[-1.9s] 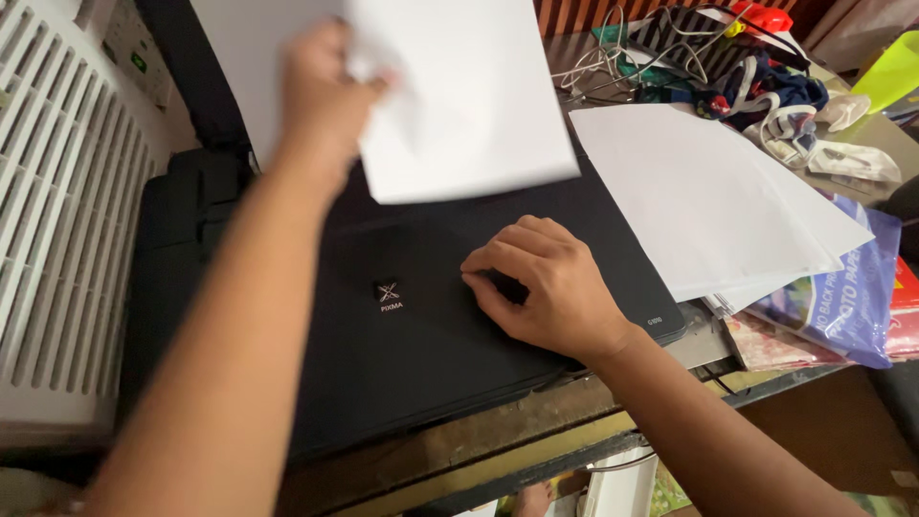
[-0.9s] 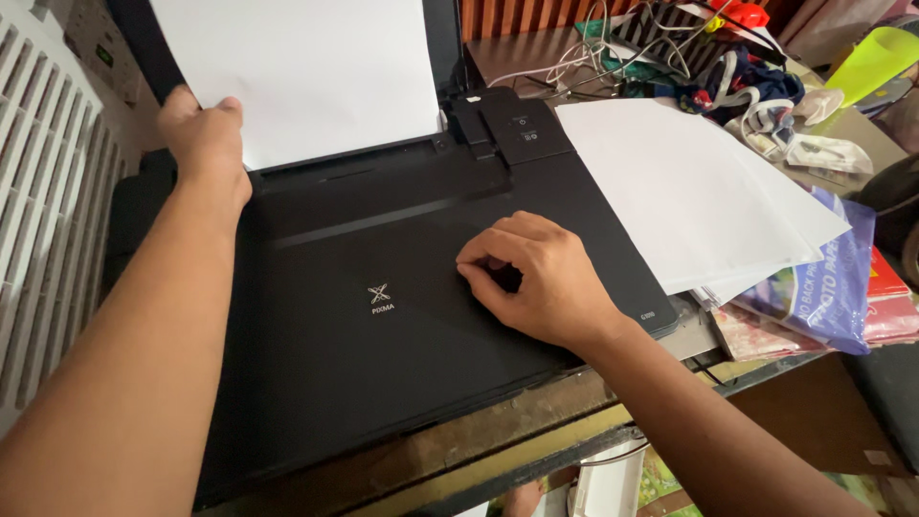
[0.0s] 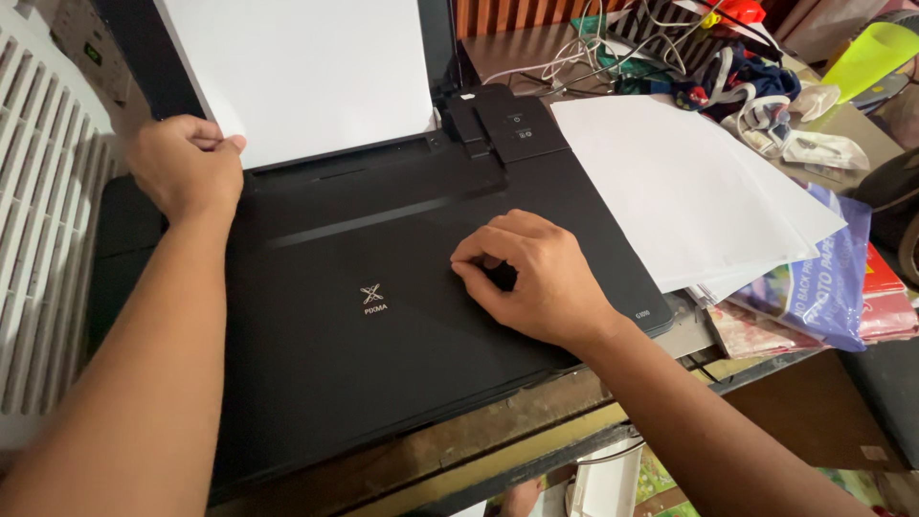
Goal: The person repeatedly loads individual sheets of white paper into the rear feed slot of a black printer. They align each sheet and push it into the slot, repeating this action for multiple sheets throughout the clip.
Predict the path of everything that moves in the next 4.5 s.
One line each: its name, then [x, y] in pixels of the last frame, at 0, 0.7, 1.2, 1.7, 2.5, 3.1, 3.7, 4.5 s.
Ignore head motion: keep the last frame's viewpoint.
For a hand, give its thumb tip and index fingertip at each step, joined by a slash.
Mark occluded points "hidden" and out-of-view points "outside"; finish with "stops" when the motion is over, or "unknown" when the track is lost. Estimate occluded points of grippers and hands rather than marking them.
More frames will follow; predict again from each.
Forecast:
white paper sheet: [666, 185] [666, 185] [666, 185] [666, 185] [657, 160] [551, 130] [454, 156] [289, 62]
left hand: [232, 140]/[221, 137] [226, 145]/[189, 128] [209, 150]/[217, 155] [215, 150]/[219, 150] [210, 158]/[213, 150] [288, 112]/[294, 110] [403, 166]/[387, 140] outside
right hand: [462, 269]/[462, 258] [464, 269]/[464, 258] [465, 267]/[467, 260] [627, 181]/[669, 152] [664, 210]/[677, 197] [515, 212]/[539, 166] [427, 313]/[438, 208] [442, 286]/[454, 227]

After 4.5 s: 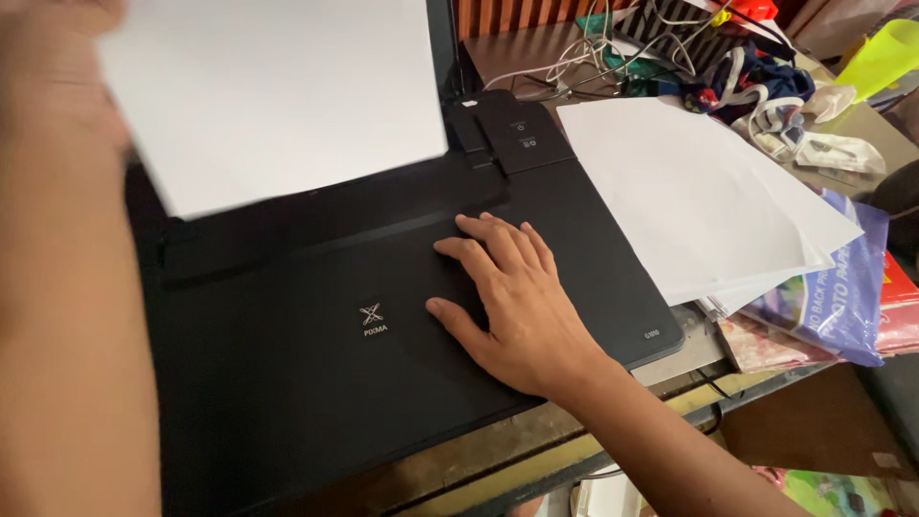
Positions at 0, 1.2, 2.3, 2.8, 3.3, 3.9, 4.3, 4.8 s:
white paper sheet: [273, 79] [283, 85] [300, 81] stops
white paper sheet: [675, 194] [675, 194] [675, 194] [675, 194] [675, 194] [688, 164] [539, 130] [428, 146]
left hand: [148, 7]/outside [150, 43]/[148, 37] [260, 150]/[179, 104] [289, 164]/[226, 131] [304, 169]/[264, 138] [303, 175]/[261, 146] [288, 116]/[303, 120] [368, 146]/[357, 114]
right hand: [434, 307]/[446, 245] [430, 300]/[443, 236] [438, 302]/[446, 237] [666, 185]/[697, 155] [650, 264]/[676, 200] [697, 196]/[697, 190] [544, 195]/[560, 159] [451, 306]/[451, 258]

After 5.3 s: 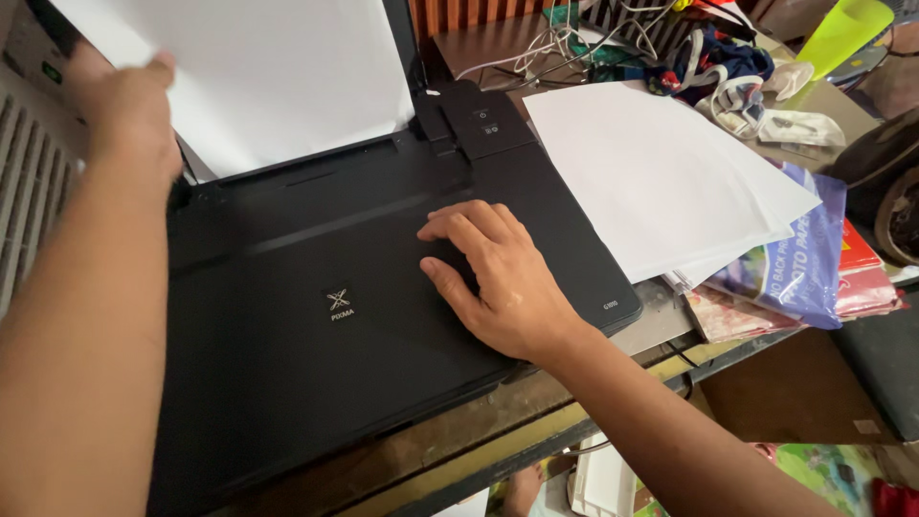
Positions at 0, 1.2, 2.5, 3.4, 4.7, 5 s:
white paper sheet: [646, 175] [646, 175] [646, 175] [515, 103] [264, 79] [256, 77]
left hand: [164, 58]/[137, 30] [227, 143]/[157, 115] [267, 155]/[181, 117] [247, 115]/[211, 88] [196, 99]/[177, 79] [197, 116]/[190, 111]
right hand: [427, 264]/[429, 235] [434, 252]/[435, 230] [617, 251]/[650, 177] [549, 152]/[545, 133] [415, 275]/[417, 247] [416, 275]/[417, 248]

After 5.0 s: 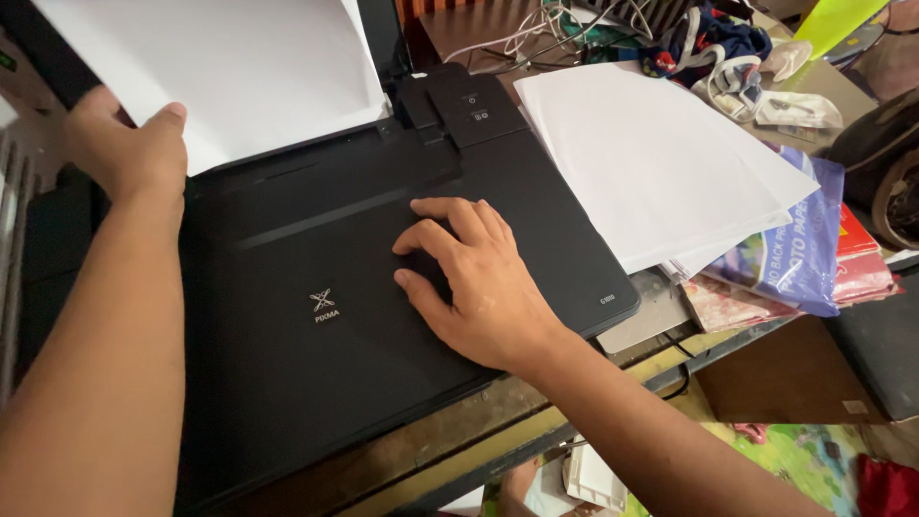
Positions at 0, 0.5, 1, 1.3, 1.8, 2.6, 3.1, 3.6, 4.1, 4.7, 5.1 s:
white paper sheet: [230, 69] [247, 63] [234, 64] [236, 37] outside [243, 2] outside outside [231, 3] [253, 17] [254, 16]
left hand: [169, 112]/[161, 106] [203, 155]/[152, 157] [181, 155]/[132, 143] [188, 138]/[134, 116] [196, 115]/[156, 96] [176, 77]/[130, 53] [126, 50]/[123, 41] [174, 72]/[101, 45] outside outside outside
right hand: [404, 279]/[404, 251] [406, 280]/[404, 247] [412, 282]/[409, 245] [431, 205]/[438, 165] [353, 74]/[399, 41] [350, 45]/outside [372, 3]/outside [351, 71]/[374, 2] [364, 35]/outside [376, 71]/[377, 12] [376, 67]/[379, 14]

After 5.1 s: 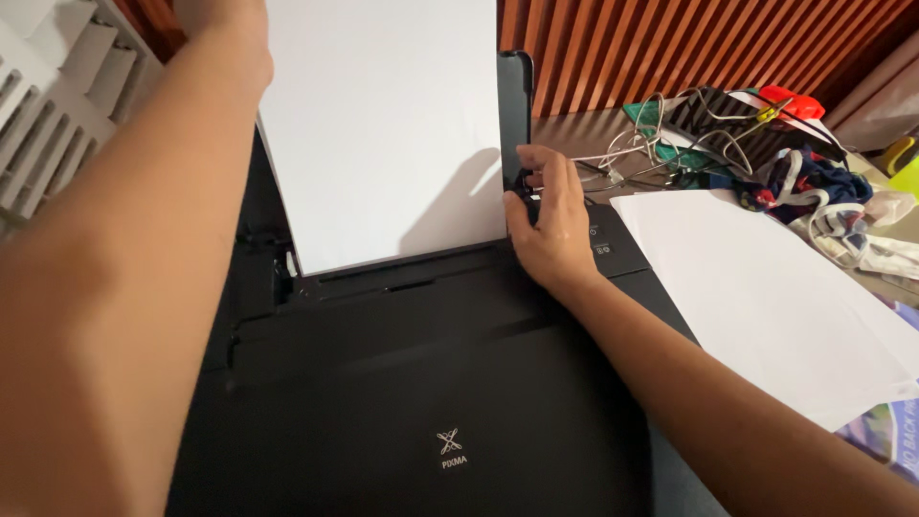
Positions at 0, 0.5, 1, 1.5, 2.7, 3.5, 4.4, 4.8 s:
white paper sheet: [385, 129] [381, 112] [384, 118] [436, 243] stops
left hand: outside [253, 174]/[250, 192] [325, 212]/[270, 187] [351, 276]/[292, 260] [346, 285]/[322, 290] [570, 330]/[600, 312] [556, 336]/[579, 313] [555, 337]/[578, 314]
right hand: [510, 199]/[524, 152] [506, 211]/[514, 168] [520, 191]/[522, 174] [505, 232]/[535, 187] [713, 392]/[753, 312] [733, 399]/[755, 319] [780, 437]/[758, 355] [817, 384]/[802, 360]

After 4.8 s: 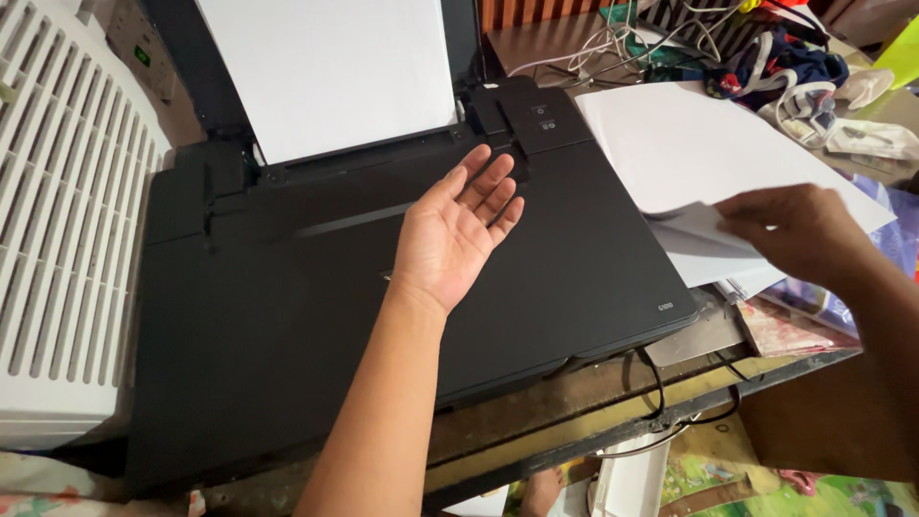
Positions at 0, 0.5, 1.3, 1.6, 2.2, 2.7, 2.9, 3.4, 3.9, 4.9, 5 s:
white paper sheet: [704, 165] [700, 163] [693, 163] [695, 163] [573, 162] [445, 224] [448, 225] [437, 216] [442, 222] [435, 229] [417, 234]
white paper sheet: hidden hidden hidden hidden [695, 164] [695, 164] [695, 164] [696, 175] [703, 180] [608, 177] [571, 210]
left hand: [462, 168]/[486, 152] [463, 167]/[489, 152] [477, 175]/[496, 162] [476, 174]/[496, 162] [491, 156]/[513, 173] [358, 231]/[322, 198] [360, 232]/[316, 189] [329, 228]/[348, 205] [337, 233]/[350, 209] [331, 238]/[351, 217] [335, 235]/[352, 218]
right hand: [728, 230]/[720, 214] [706, 241]/[710, 227] [710, 237]/[724, 230] [702, 243]/[748, 238] [554, 283]/[536, 263] [665, 251]/[678, 184] [677, 290]/[664, 215] [677, 252]/[672, 245] [694, 239]/[696, 238] [560, 206]/[577, 213] [497, 244]/[500, 249]

